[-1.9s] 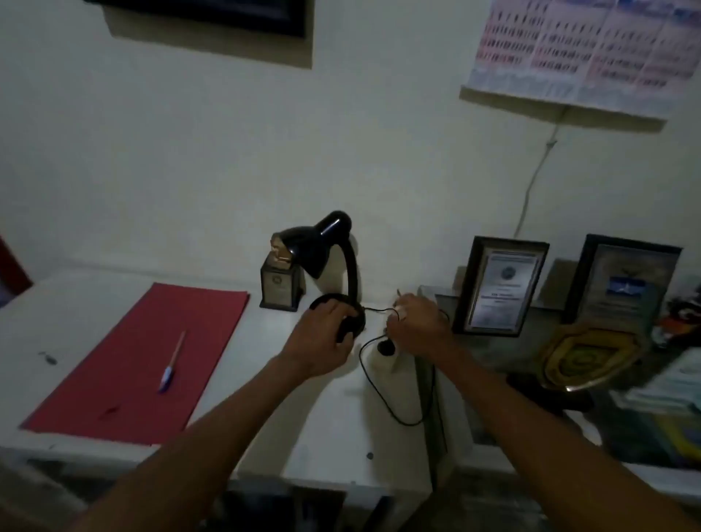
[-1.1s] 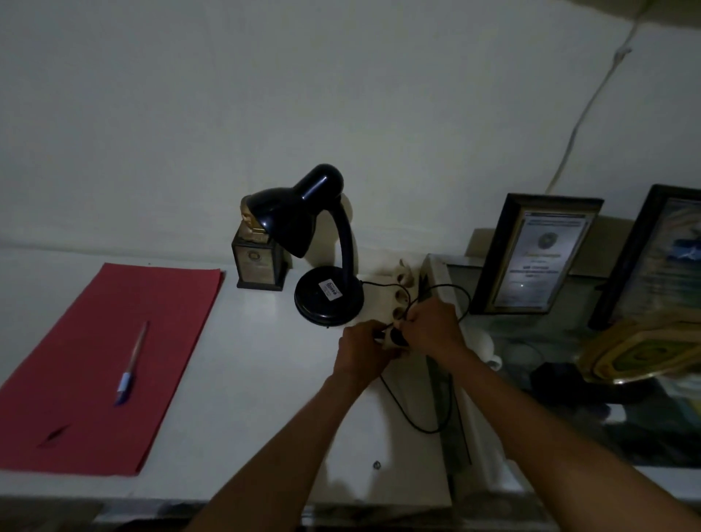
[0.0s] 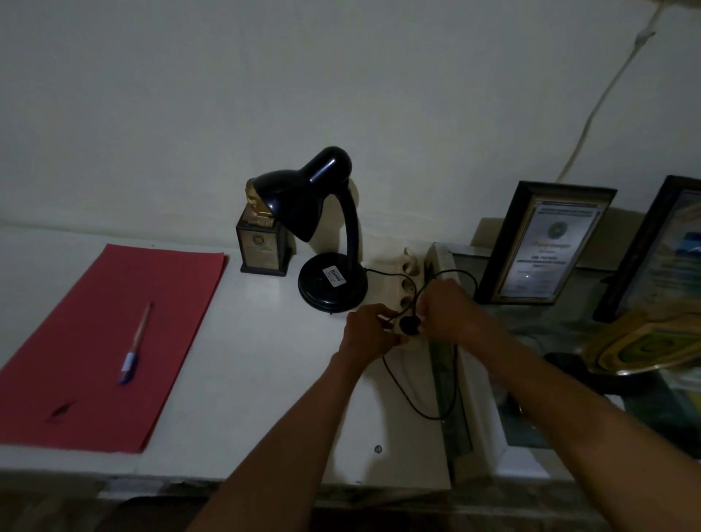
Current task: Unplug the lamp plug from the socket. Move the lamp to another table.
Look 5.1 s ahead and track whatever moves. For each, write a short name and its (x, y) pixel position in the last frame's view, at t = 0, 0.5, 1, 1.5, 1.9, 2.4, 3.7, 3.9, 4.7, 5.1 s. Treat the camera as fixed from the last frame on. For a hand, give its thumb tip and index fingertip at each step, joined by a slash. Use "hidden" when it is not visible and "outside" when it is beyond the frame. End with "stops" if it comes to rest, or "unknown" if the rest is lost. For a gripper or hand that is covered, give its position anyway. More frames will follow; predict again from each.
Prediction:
black gooseneck desk lamp: (349, 212) (349, 212) (349, 212) (349, 212) (349, 211) (349, 210) (388, 246) (466, 288) hidden hidden
black two-pin lamp plug: (409, 325) (406, 322) (428, 285) (402, 212) (404, 256) (382, 243) (465, 305) (545, 361) hidden hidden
left hand: (409, 341)/(394, 318) (408, 333)/(394, 313) (409, 335)/(400, 319) (349, 295)/(342, 282) (365, 276)/(351, 254) (358, 265)/(353, 257) (392, 312)/(390, 298) (446, 355)/(436, 340) outside unknown
right hand: (420, 322)/(429, 323) (414, 316)/(405, 309) (430, 285)/(426, 281) (412, 212)/(406, 223) (397, 255)/(397, 261) (368, 241)/(369, 228) (437, 308)/(435, 280) (514, 355)/(508, 310) unknown

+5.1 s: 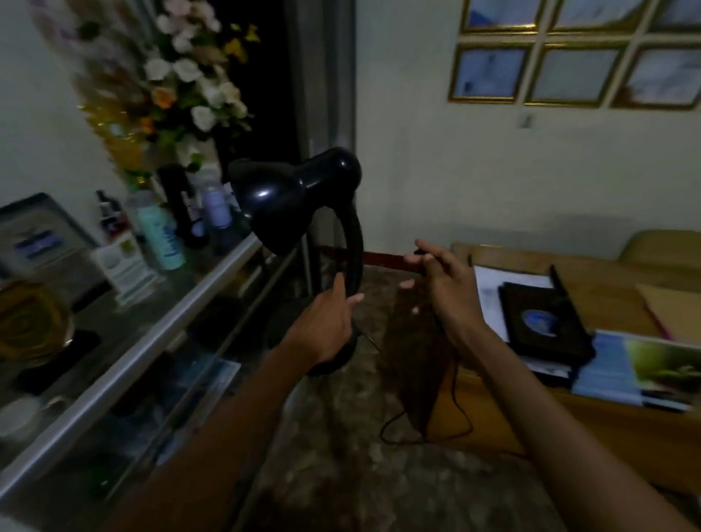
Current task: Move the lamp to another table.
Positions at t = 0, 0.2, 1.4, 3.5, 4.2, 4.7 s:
black gooseneck desk lamp: (352, 233) (462, 207) outside outside outside outside
black two-pin lamp plug: (423, 255) (533, 225) outside outside outside outside
left hand: (350, 302)/(345, 268) (440, 276)/(438, 253) outside outside unknown
right hand: (429, 254)/(415, 241) (533, 229)/(516, 216) outside outside outside outside

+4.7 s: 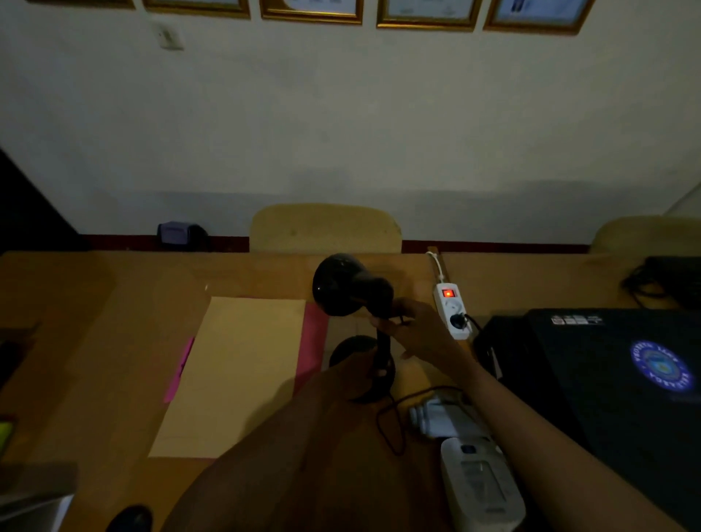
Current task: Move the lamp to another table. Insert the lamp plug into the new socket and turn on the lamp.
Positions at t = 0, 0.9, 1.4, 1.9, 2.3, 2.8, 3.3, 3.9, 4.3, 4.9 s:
black gooseneck desk lamp: (382, 326) (389, 313) (390, 311) (389, 310) (382, 321) (377, 321) (391, 339) (393, 350) stops
black two-pin lamp plug: (403, 319) (461, 290) (457, 303) stops
left hand: (375, 369)/(380, 358) (395, 318)/(394, 334) (392, 319)/(386, 336) (393, 321)/(386, 336) (393, 360)/(373, 343) (365, 394)/(343, 363) (371, 429)/(351, 386) (370, 439)/(352, 397) (351, 454)/(327, 406) (296, 456)/(260, 414)
right hand: (373, 317)/(379, 308) (452, 288)/(459, 293) (452, 305)/(468, 301) (449, 306)/(461, 297) (415, 306)/(404, 282) (382, 376)/(376, 352) (405, 407)/(399, 391) (405, 418)/(404, 421) (350, 449)/(346, 413) (345, 423)/(363, 385)

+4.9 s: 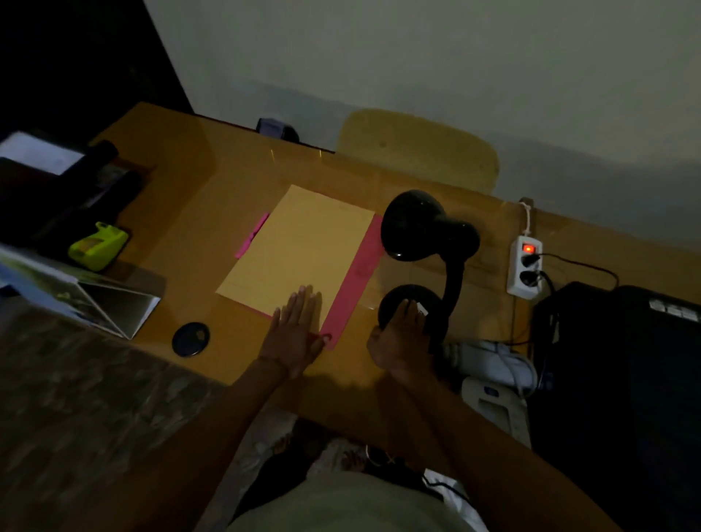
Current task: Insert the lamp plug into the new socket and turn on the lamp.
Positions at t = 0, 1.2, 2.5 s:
left hand: (332, 334)/(310, 291) (310, 330)/(308, 290) (308, 332)/(307, 290)

